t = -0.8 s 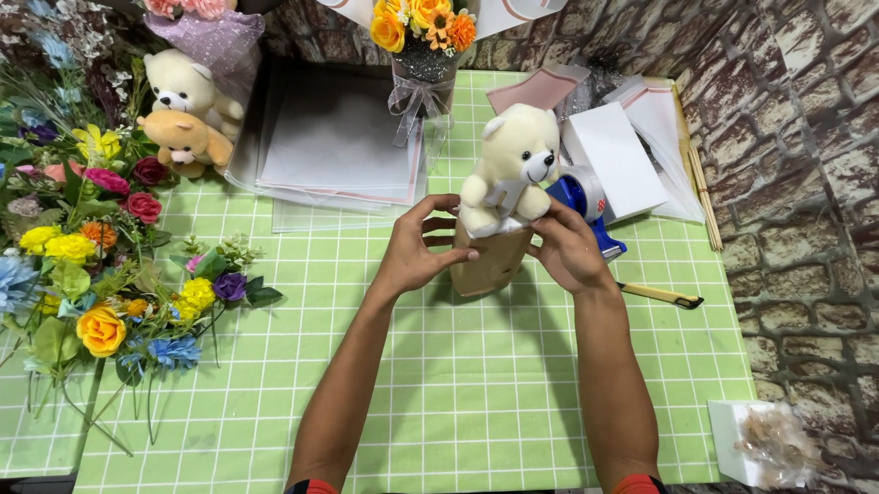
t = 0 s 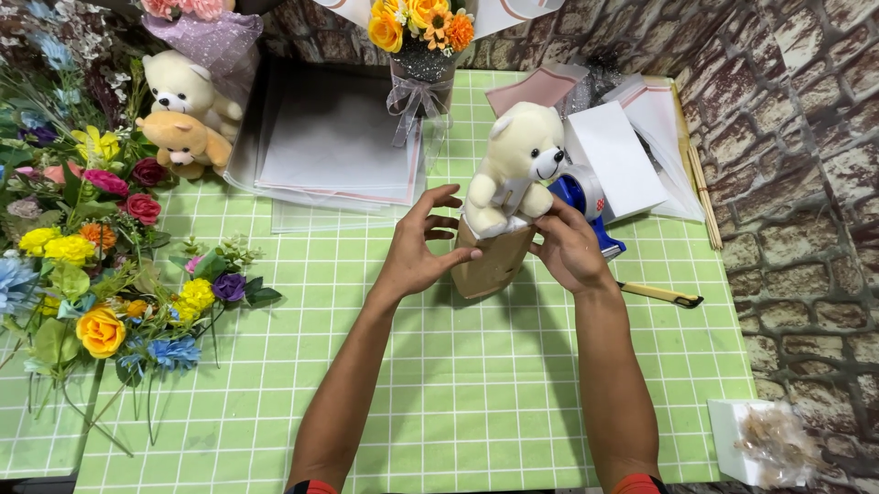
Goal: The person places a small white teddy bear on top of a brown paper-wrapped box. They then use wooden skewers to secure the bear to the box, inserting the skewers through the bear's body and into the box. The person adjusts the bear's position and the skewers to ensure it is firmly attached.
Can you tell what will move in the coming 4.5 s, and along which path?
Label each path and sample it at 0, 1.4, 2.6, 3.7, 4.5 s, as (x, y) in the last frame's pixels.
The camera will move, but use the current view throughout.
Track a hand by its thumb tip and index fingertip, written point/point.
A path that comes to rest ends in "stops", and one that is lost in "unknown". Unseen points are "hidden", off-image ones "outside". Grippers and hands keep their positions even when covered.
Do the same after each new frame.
white teddy bear mounted on brown box: (508, 203) (465, 183) (461, 159) (478, 178) (484, 190)
left hand: (483, 253)/(458, 188) (456, 221)/(428, 179) (500, 233)/(425, 185) (469, 238)/(469, 198) (472, 237)/(435, 198)
right hand: (534, 224)/(521, 194) (495, 272)/(494, 206) (474, 249)/(510, 202) (487, 256)/(501, 205) (479, 268)/(488, 216)

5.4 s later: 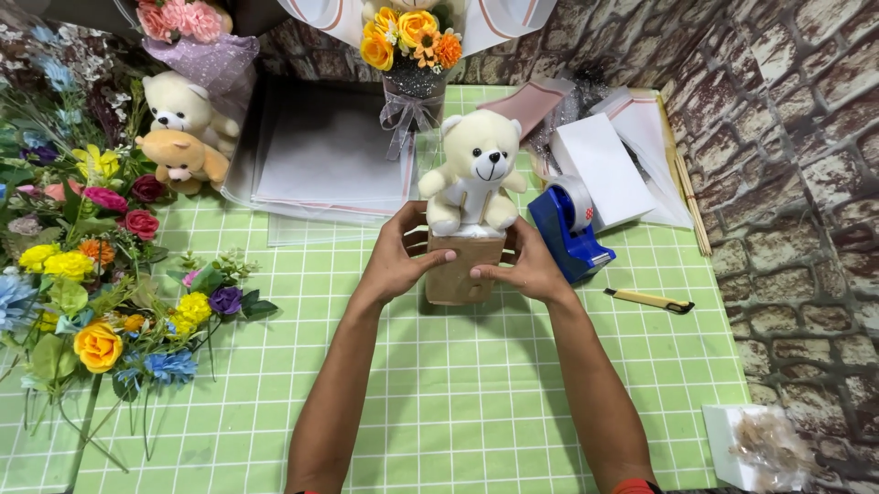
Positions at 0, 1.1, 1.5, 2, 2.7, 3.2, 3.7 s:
white teddy bear mounted on brown box: (471, 209) (416, 231) (407, 235) (421, 242) (442, 229) (426, 221) (489, 201)
left hand: (460, 256)/(444, 211) (413, 275)/(392, 237) (408, 277)/(388, 244) (420, 293)/(400, 249) (439, 277)/(415, 229) (415, 258)/(392, 214) (476, 236)/(454, 205)
right hand: (470, 274)/(482, 222) (489, 276)/(459, 241) (486, 272)/(459, 240) (483, 273)/(462, 241) (479, 274)/(461, 242) (485, 278)/(460, 243) (502, 217)/(511, 199)

